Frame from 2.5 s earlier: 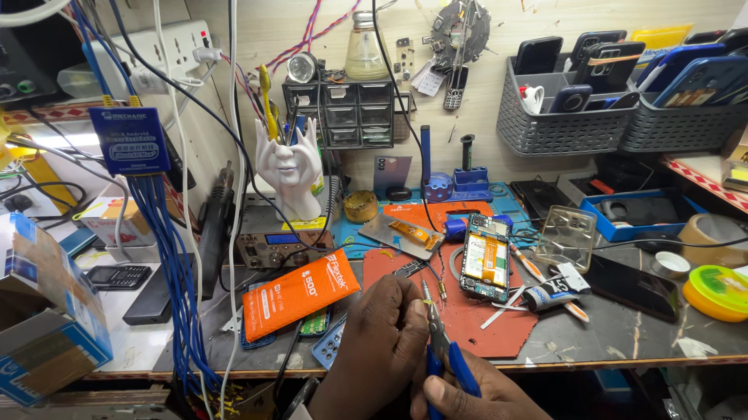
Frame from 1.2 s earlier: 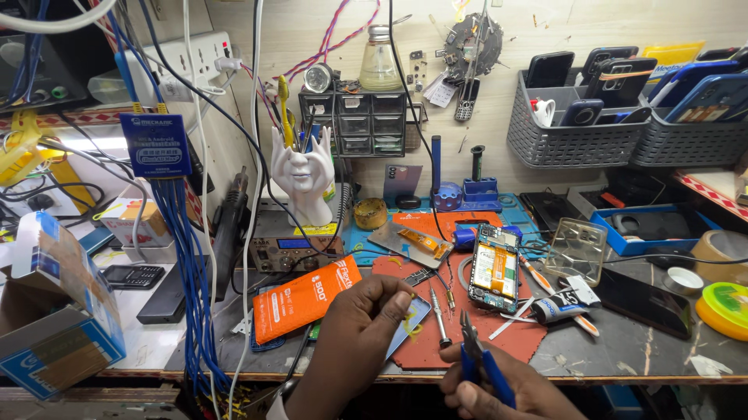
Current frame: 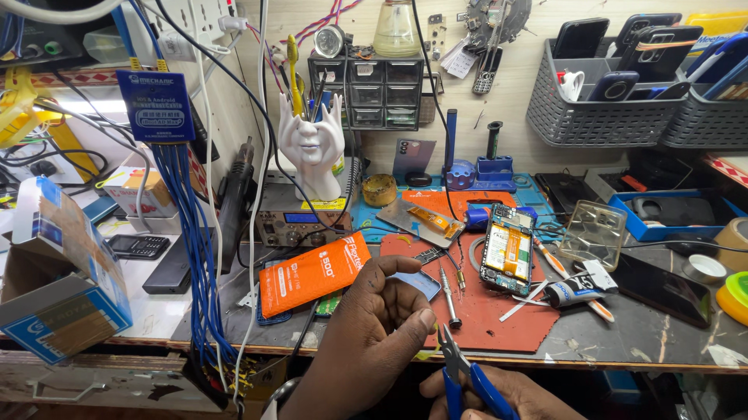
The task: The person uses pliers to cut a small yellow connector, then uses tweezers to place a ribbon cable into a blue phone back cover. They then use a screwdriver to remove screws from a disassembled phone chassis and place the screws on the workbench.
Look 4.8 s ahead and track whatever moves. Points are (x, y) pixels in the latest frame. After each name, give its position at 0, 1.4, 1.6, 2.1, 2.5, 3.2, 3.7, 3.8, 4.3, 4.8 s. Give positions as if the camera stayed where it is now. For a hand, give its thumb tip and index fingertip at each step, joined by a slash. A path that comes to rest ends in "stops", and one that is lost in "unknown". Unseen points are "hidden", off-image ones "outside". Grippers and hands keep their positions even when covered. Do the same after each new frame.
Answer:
thin yellow wire: (439, 337) hidden hidden hidden hidden (406, 365) (430, 340) (431, 344) (438, 370) (430, 358)
left hand: (429, 317)/(419, 273) (424, 317)/(407, 267) (425, 319)/(406, 267) (425, 317)/(405, 264) (424, 318)/(406, 265) (424, 316)/(406, 267) (422, 327)/(411, 319) (428, 332)/(420, 325) (431, 333)/(426, 324) (416, 318)/(408, 309)
right hand: (462, 412)/(429, 384) (454, 391)/(430, 402) (450, 389)/(427, 399) (449, 386)/(430, 407) (446, 388)/(430, 407) (442, 387)/outside (447, 389)/(457, 418) (446, 390)/outside (445, 397)/(451, 413) (449, 401)/outside

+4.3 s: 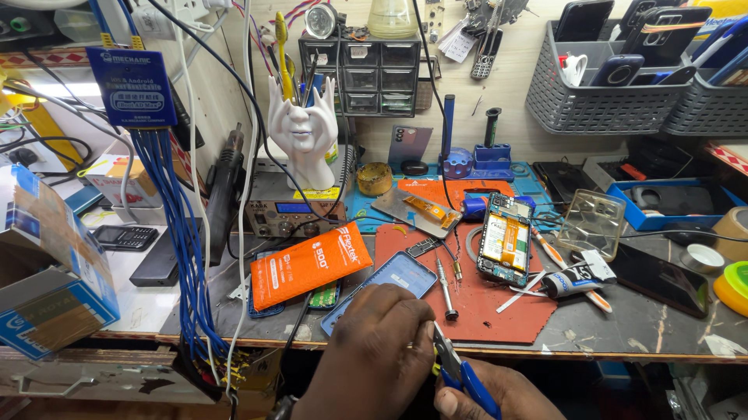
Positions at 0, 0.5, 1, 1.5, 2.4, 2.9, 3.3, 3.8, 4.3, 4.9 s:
blue-handled cutting pliers: (453, 366) (459, 372) (507, 318) (506, 311) (508, 314) (485, 325) (505, 314) (499, 294) (505, 288) (541, 248)
thin yellow wire: (437, 366) (428, 354) (435, 366) (450, 349) (445, 352) (440, 368) (450, 355) (452, 345) (455, 336) (434, 331)
left hand: (429, 328)/(425, 318) (414, 313)/(406, 304) (421, 319)/(413, 317) (439, 323)/(435, 325) (440, 328)/(436, 327) (441, 338)/(432, 331) (441, 330)/(427, 322) (455, 341)/(443, 327) (450, 340)/(443, 320) (424, 313)/(417, 311)
right hand: (442, 391)/(448, 407) (447, 396)/(460, 418) (463, 357)/(476, 320) (455, 328)/(470, 300) (451, 332)/(471, 300) (452, 334)/(464, 309) (465, 332)/(480, 301) (462, 328)/(460, 300) (469, 331)/(465, 301) (498, 279)/(503, 261)

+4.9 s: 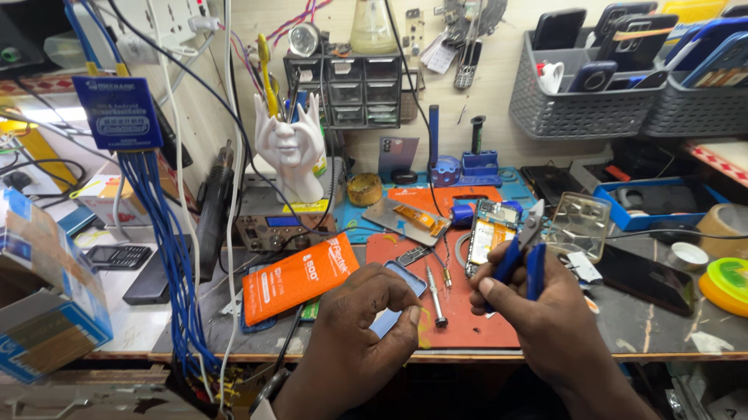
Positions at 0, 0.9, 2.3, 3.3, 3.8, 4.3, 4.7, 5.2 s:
blue-handled cutting pliers: (525, 249) (453, 364) (406, 209) (412, 227) stops
thin yellow wire: (421, 334) hidden (400, 219) (393, 204) stops
blue phone back cover: (392, 299) (392, 299) (392, 299) (341, 295) (362, 308) (369, 343) (410, 349) (435, 353)
left hand: (411, 316)/(405, 315) (435, 325)/(428, 312) (377, 237)/(372, 248) (370, 313)/(369, 310) (377, 359)/(342, 324) (357, 403)/(332, 355) (389, 334)/(395, 304) (422, 337)/(424, 334)
right hand: (485, 280)/(490, 262) (446, 409)/(425, 363) (403, 227)/(422, 202) (404, 314)/(405, 304) (444, 320)/(446, 313) (422, 312)/(419, 300) (452, 340)/(451, 329) (460, 337)/(459, 324)

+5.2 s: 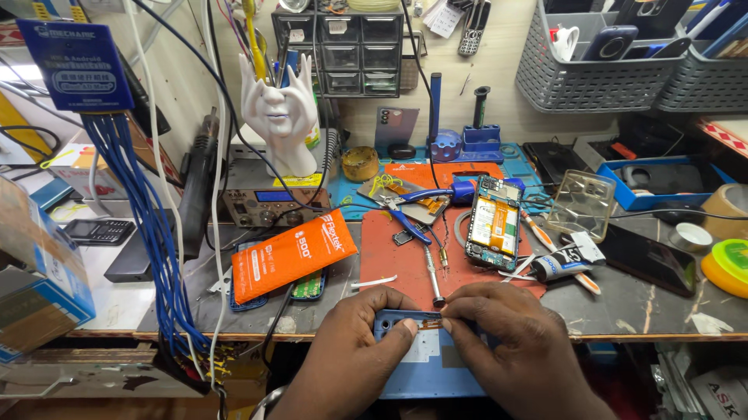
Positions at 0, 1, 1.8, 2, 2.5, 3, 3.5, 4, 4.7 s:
blue phone back cover: (432, 356) (443, 360) (436, 350) (430, 338) (392, 323) (390, 318) (393, 320) (393, 317) (398, 316)
metal tweezers: hidden hidden hidden hidden hidden hidden (523, 255) (547, 242) (489, 258)
disassembled phone chassis: (494, 224) (494, 224) (494, 224) (494, 224) (494, 224) (494, 224) (488, 223) (473, 217) (473, 217)
black and white glue tube: (567, 259) (567, 259) (567, 259) (567, 259) (567, 259) (553, 267) (566, 259) stops
left hand: (414, 326)/(416, 323) (423, 331)/(422, 320) (406, 323)/(412, 316) (387, 315)/(392, 308) (359, 298)/(361, 295) (358, 294)/(361, 288) (360, 297)/(364, 291) (361, 293)/(365, 291) (361, 292)/(365, 285)
right hand: (454, 327)/(453, 313) (453, 328)/(454, 316) (437, 318)/(430, 302) (479, 267)/(477, 251) (578, 264)/(582, 252) (524, 252)/(520, 244) (534, 266)/(534, 253) (568, 227)/(563, 225) (462, 287)/(465, 268)

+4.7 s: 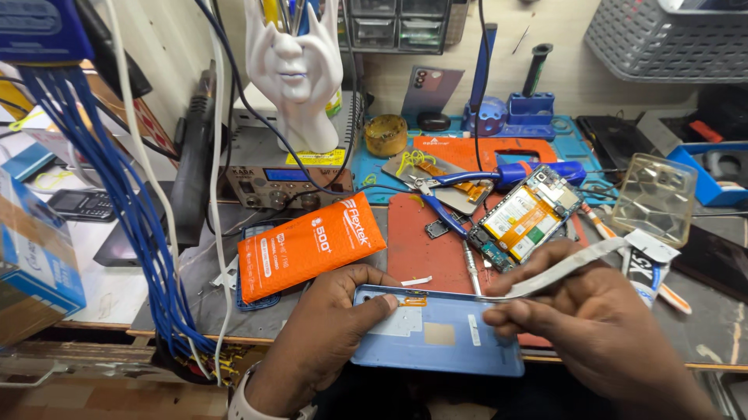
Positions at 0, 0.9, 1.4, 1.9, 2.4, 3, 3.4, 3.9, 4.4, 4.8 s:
metal tweezers: (556, 272) (510, 288) (499, 286) (498, 285) (499, 285) (499, 286) (497, 286) (497, 286) (497, 288) (504, 291)
right hand: (520, 305)/(522, 280) (459, 300)/(454, 291) (451, 303)/(447, 291) (451, 301)/(446, 291) (452, 302)/(446, 291) (453, 304)/(448, 293) (451, 303)/(445, 295) (450, 303)/(448, 295) (448, 304)/(449, 296) (448, 288)/(443, 278)

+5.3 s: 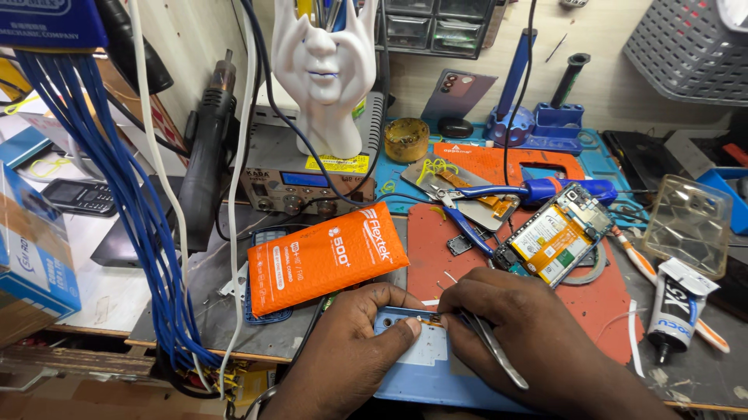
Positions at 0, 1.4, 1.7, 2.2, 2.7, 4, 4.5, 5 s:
blue phone back cover: (442, 364) (459, 373) (461, 371) (460, 374) (460, 376) (437, 386) (460, 375) (483, 411)
metal tweezers: (491, 343) (552, 366) (541, 329) (530, 320) (528, 313) (483, 357) (698, 244) hidden
left hand: (417, 326)/(423, 316) (426, 329)/(421, 327) (424, 330)/(420, 326) (425, 332)/(420, 329) (426, 333)/(421, 330) (416, 318)/(423, 333) (406, 312)/(416, 326) (431, 343)/(432, 345)
right hand: (447, 328)/(447, 315) (493, 342)/(494, 313) (486, 343)/(491, 310) (477, 331)/(484, 310) (478, 326)/(476, 311) (447, 344)/(449, 330) (669, 261)/(700, 267) (635, 318)/(632, 302)

